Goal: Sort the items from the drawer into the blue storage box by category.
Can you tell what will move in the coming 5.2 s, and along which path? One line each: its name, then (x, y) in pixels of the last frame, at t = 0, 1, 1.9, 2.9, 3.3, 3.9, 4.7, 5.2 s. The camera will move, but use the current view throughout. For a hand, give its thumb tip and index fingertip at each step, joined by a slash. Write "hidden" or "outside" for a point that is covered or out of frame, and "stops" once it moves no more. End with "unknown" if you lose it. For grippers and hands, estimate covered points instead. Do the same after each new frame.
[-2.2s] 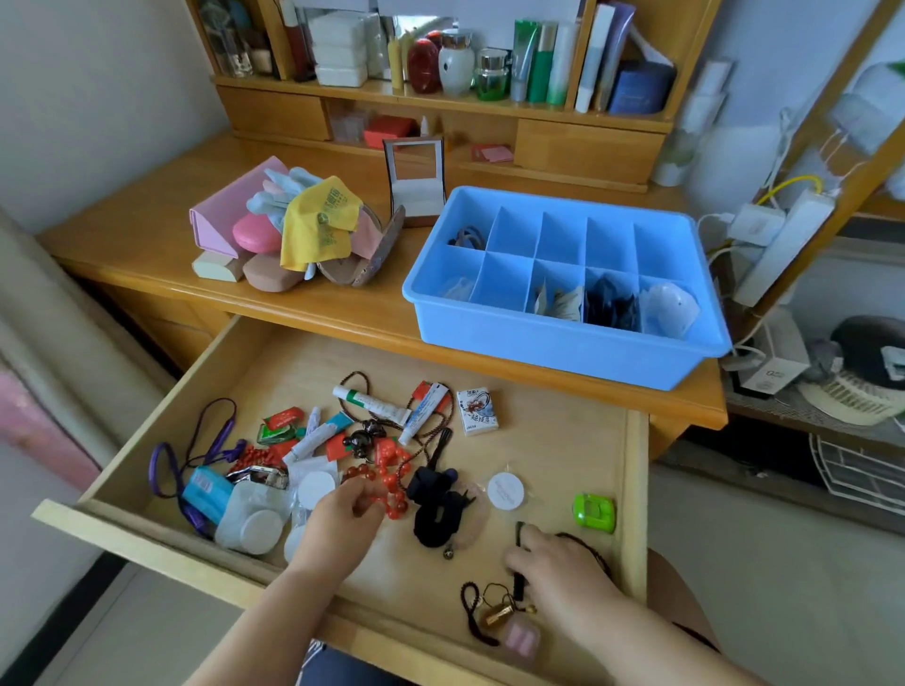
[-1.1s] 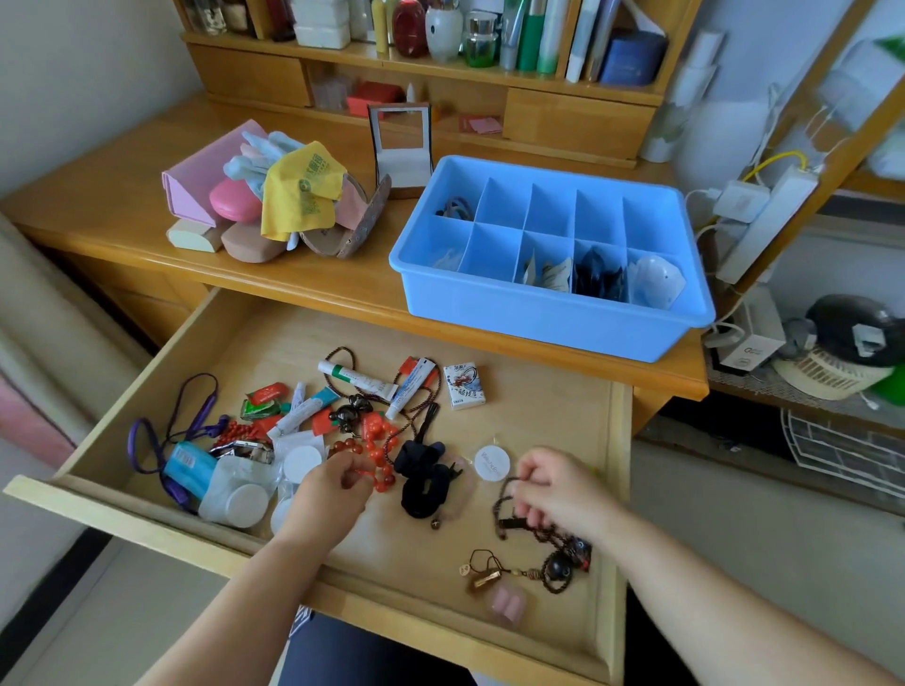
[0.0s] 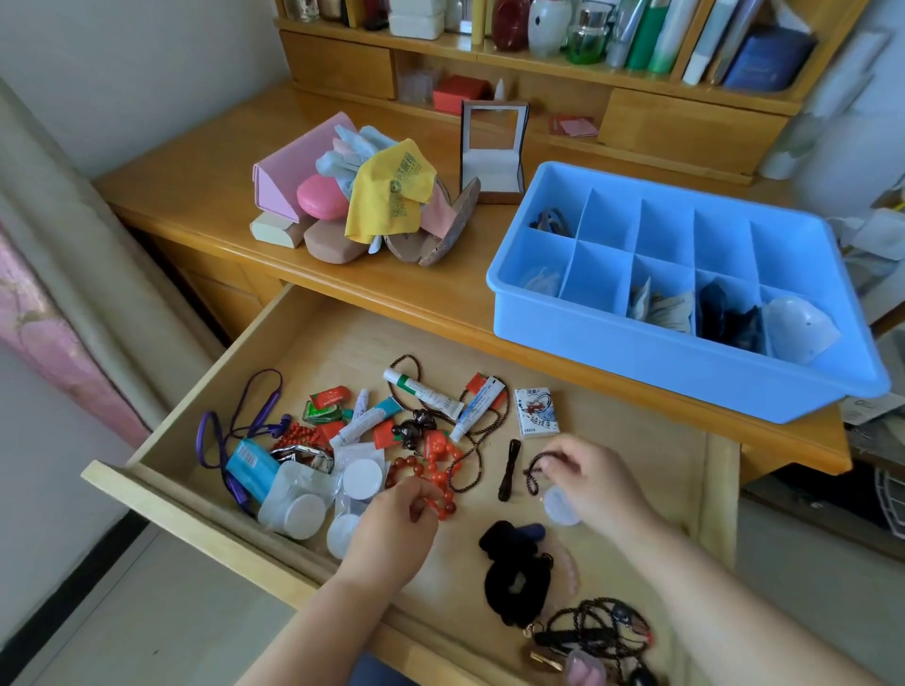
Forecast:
black fabric scrunchies: (516, 574) (589, 244) hidden (554, 220) stops
black ring hair tie: hidden (506, 599) (506, 599) (506, 599) (508, 636) (510, 544) (500, 542) (639, 542)
black knotted hair tie: hidden (537, 582) (537, 582) (582, 530) (588, 568) (584, 554) (598, 547) (564, 499)
dark blue oblong case: (530, 533) (530, 533) (530, 533) (500, 531) (493, 525) (507, 620) stops
left hand: (426, 510)/(448, 506) (428, 508)/(444, 500) (426, 510)/(443, 505) (476, 517)/(470, 499) (468, 566)/(472, 555) (455, 507)/(458, 514) (453, 504)/(460, 515) (550, 493)/(558, 508)
right hand: (543, 458)/(535, 466) (624, 246)/(624, 229) (538, 222)/(544, 234) (594, 528)/(597, 528) (618, 557)/(610, 556) (624, 571)/(609, 542) (575, 565)/(571, 563) (589, 446)/(518, 473)

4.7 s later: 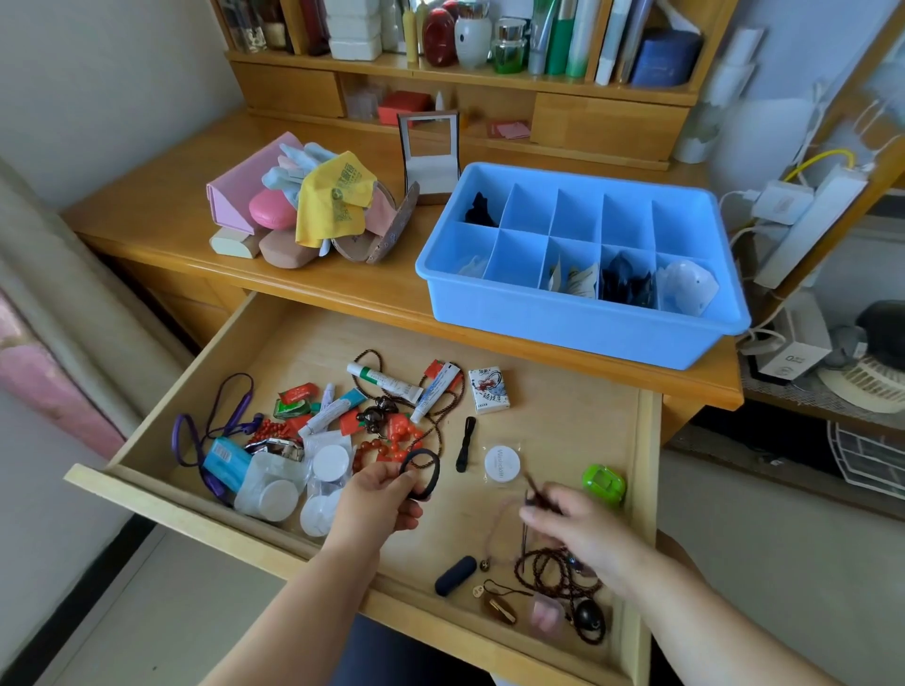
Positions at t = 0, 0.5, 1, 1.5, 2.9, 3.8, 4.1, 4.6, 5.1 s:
black ring hair tie: (420, 474) (507, 444) (519, 193) (517, 161) hidden hidden hidden hidden hidden
black knotted hair tie: (539, 496) (501, 454) (469, 240) (489, 194) hidden hidden hidden hidden hidden
wrapped round white puff: (502, 463) (502, 463) (502, 463) hidden (500, 482) (530, 225) hidden hidden hidden
wrapped round white puff: (343, 508) (343, 508) hidden hidden hidden hidden hidden hidden (458, 506)
left hand: (411, 474)/(417, 482) (488, 450)/(495, 462) (480, 258)/(481, 268) (489, 180)/(478, 181) (370, 454)/(393, 442) (380, 454)/(400, 449) (378, 455)/(395, 447) (361, 489)/(366, 434) (447, 450)/(448, 459)
right hand: (519, 514)/(515, 513) (520, 406)/(461, 436) (581, 265)/(544, 294) (582, 304)/(591, 314) (516, 506)/(514, 501) (540, 208)/(543, 202) (520, 280)/(509, 290) (454, 413)/(464, 424) (438, 520)/(424, 495)

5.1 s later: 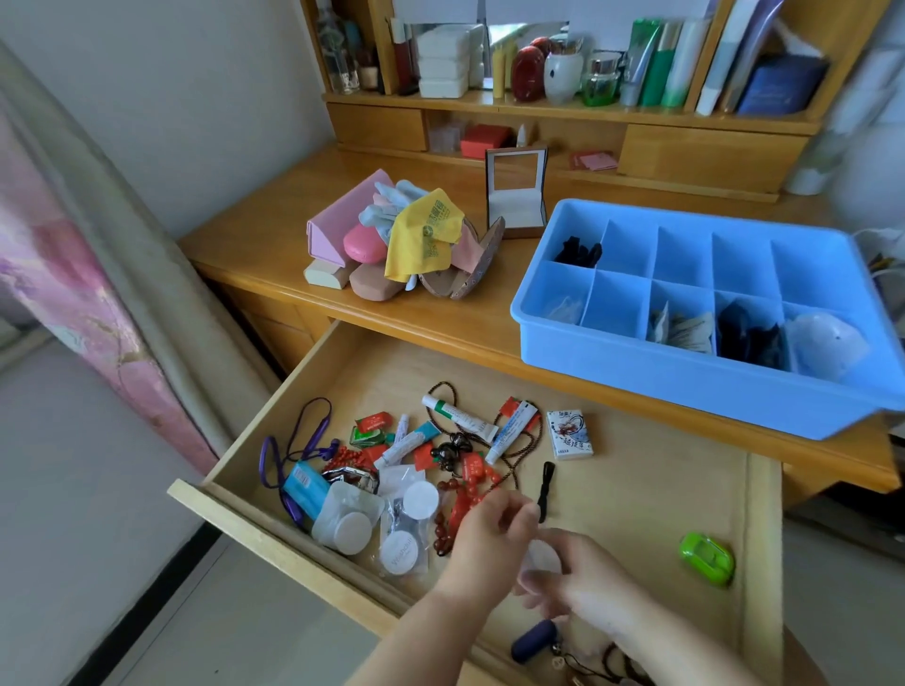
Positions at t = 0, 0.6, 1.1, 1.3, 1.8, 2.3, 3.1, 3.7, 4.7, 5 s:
wrapped round white puff: (539, 563) (551, 550) (565, 547) (559, 545) (560, 530) (584, 517) (824, 358) (801, 322) (737, 296) (739, 296)
wrapped round white puff: (399, 552) (466, 527) (569, 575) (555, 569) (559, 548) (588, 538) (856, 367) (811, 315) (709, 286) (674, 258)
wrapped round white puff: (420, 499) (420, 499) (420, 507) (420, 510) (562, 541) (590, 531) (868, 354) (770, 283) hidden hidden
wrapped round white puff: (352, 532) (352, 532) hidden hidden hidden (442, 478) (624, 270) hidden hidden hidden
left hand: (533, 503)/(534, 513) (479, 516)/(466, 531) (415, 518)/(421, 475) (422, 498)/(413, 499) (449, 496)/(431, 488) (441, 482)/(434, 478) (615, 247)/(616, 252) (632, 283)/(626, 296) (658, 249)/(651, 263) (650, 236)/(673, 230)
right hand: (520, 579)/(506, 549) (537, 531)/(524, 532) (550, 536)/(536, 541) (537, 559)/(527, 533) (540, 522)/(534, 507) (567, 511)/(552, 498) (790, 345)/(811, 316) (764, 286)/(773, 261) (721, 271)/(731, 247) (726, 268)/(740, 261)

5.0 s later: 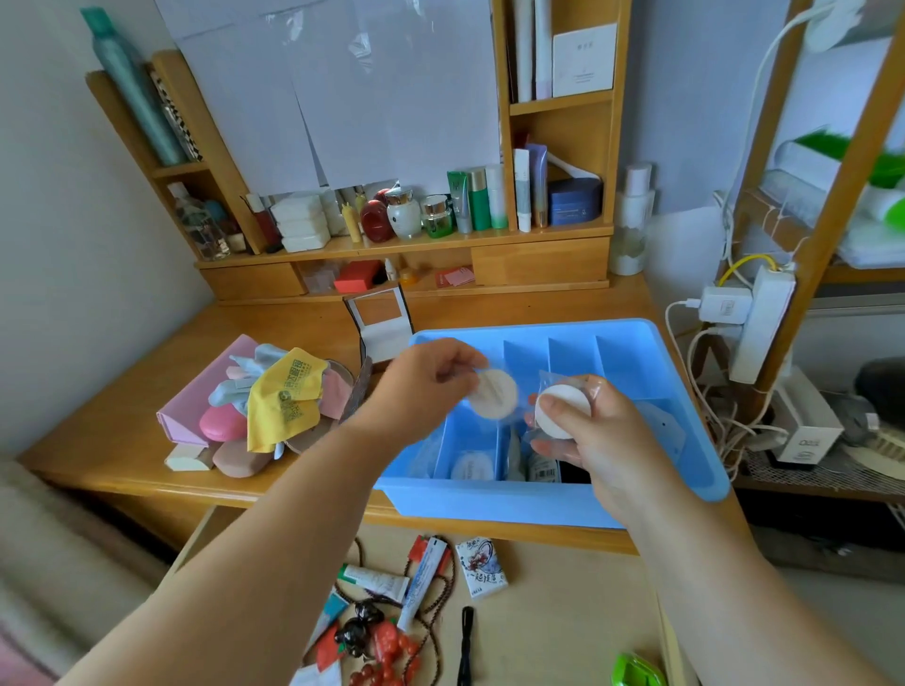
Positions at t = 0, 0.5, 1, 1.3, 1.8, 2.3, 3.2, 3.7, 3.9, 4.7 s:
wrapped round white puff: (563, 412) (531, 413) (476, 460) (474, 459) hidden hidden (470, 458) stops
wrapped round white puff: (492, 393) (472, 466) hidden hidden hidden hidden hidden hidden hidden hidden
small printed white box: (481, 567) (481, 567) (481, 567) (481, 567) (481, 567) (481, 567) (494, 609) outside outside (508, 388)
left hand: (469, 374)/(486, 366) (459, 417)/(472, 388) (444, 450)/(461, 454) (474, 485)/(465, 484) (462, 491)/(469, 471) (456, 501)/(466, 450) outside outside/(299, 634) outside/(369, 665) (439, 545)/(437, 466)
right hand: (540, 392)/(548, 384) (539, 402)/(539, 389) (476, 439)/(473, 439) (470, 444)/(477, 440) (464, 442)/(464, 442) (457, 426)/(444, 429) (489, 634)/(476, 570) outside outside (521, 374)/(517, 358)

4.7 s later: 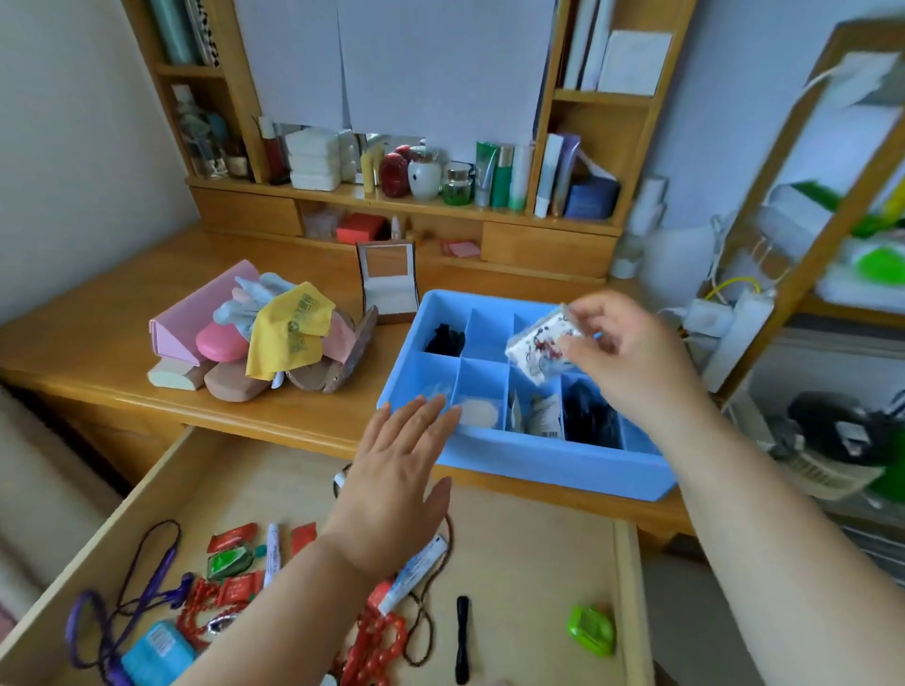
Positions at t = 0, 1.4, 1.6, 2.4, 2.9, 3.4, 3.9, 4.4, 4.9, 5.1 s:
small printed white box: (544, 345) (482, 379) stops
packet of black hairpins: (278, 658) (278, 658) (278, 658) (308, 661) (324, 587) (488, 592) (677, 413) (642, 430) (644, 418) (644, 418)
left hand: (444, 486)/(453, 412) outside (341, 675)/(321, 685) (315, 669)/(290, 630) (297, 602)/(304, 622) (458, 548)/(464, 564) (387, 590)/(405, 577) (321, 623)/(343, 603) (190, 658)/(205, 592) (204, 652)/(226, 599)
right hand: (556, 336)/(559, 318) outside outside/(375, 657) (414, 670)/(416, 656) (354, 650)/(352, 544) (482, 582)/(479, 572) (668, 393)/(671, 361) (632, 406)/(647, 415) outside/(415, 668) outside/(418, 669)

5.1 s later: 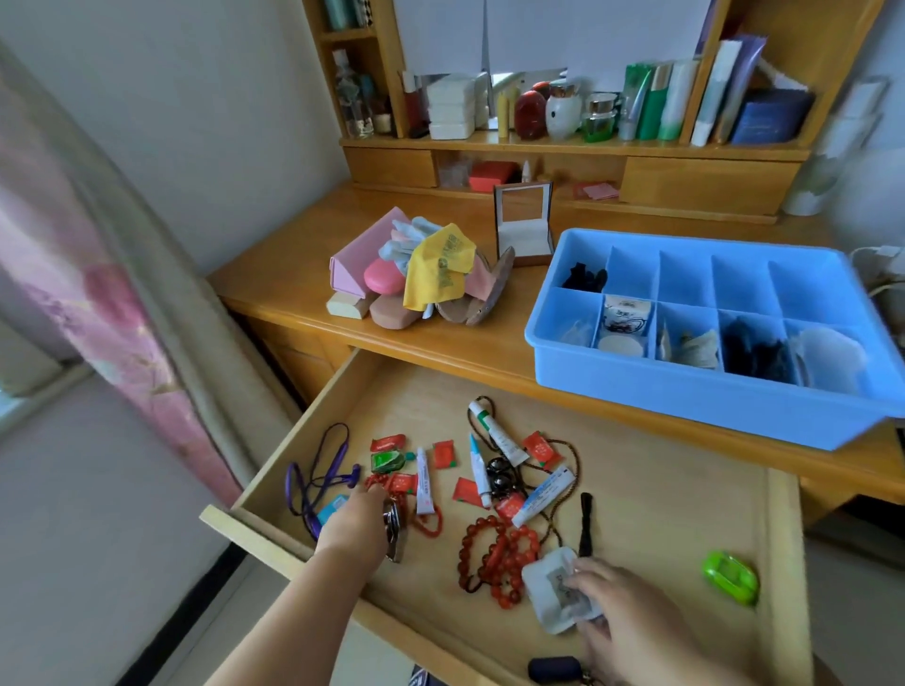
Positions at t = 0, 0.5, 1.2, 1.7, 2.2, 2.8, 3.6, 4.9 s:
clear plastic case: (561, 590) (558, 595) (593, 591) stops
silver metal hair clips: (392, 523) (427, 570) (590, 512) (875, 332) (835, 357) (816, 363) hidden hidden
small lilac ointment tube: (423, 481) (423, 481) (423, 481) (423, 481) (423, 481) (423, 481) (423, 481) (504, 547)
white tube with blue print: (543, 495) (543, 495) (543, 495) (543, 495) (543, 495) (543, 495) (543, 495) (567, 503)
left hand: (374, 520)/(387, 486) (414, 556)/(431, 538) (579, 500)/(580, 506) (519, 521)/(533, 508) (499, 522)/(513, 512) (507, 530)/(517, 521) (454, 520)/(468, 505) (481, 562)/(522, 537)
right hand: (563, 615)/(547, 571) (548, 583)/(531, 553) (584, 517)/(584, 510) (870, 328)/(854, 300) (838, 340)/(847, 346) (846, 373)/(852, 378) (642, 512)/(636, 521) (541, 561)/(519, 526)

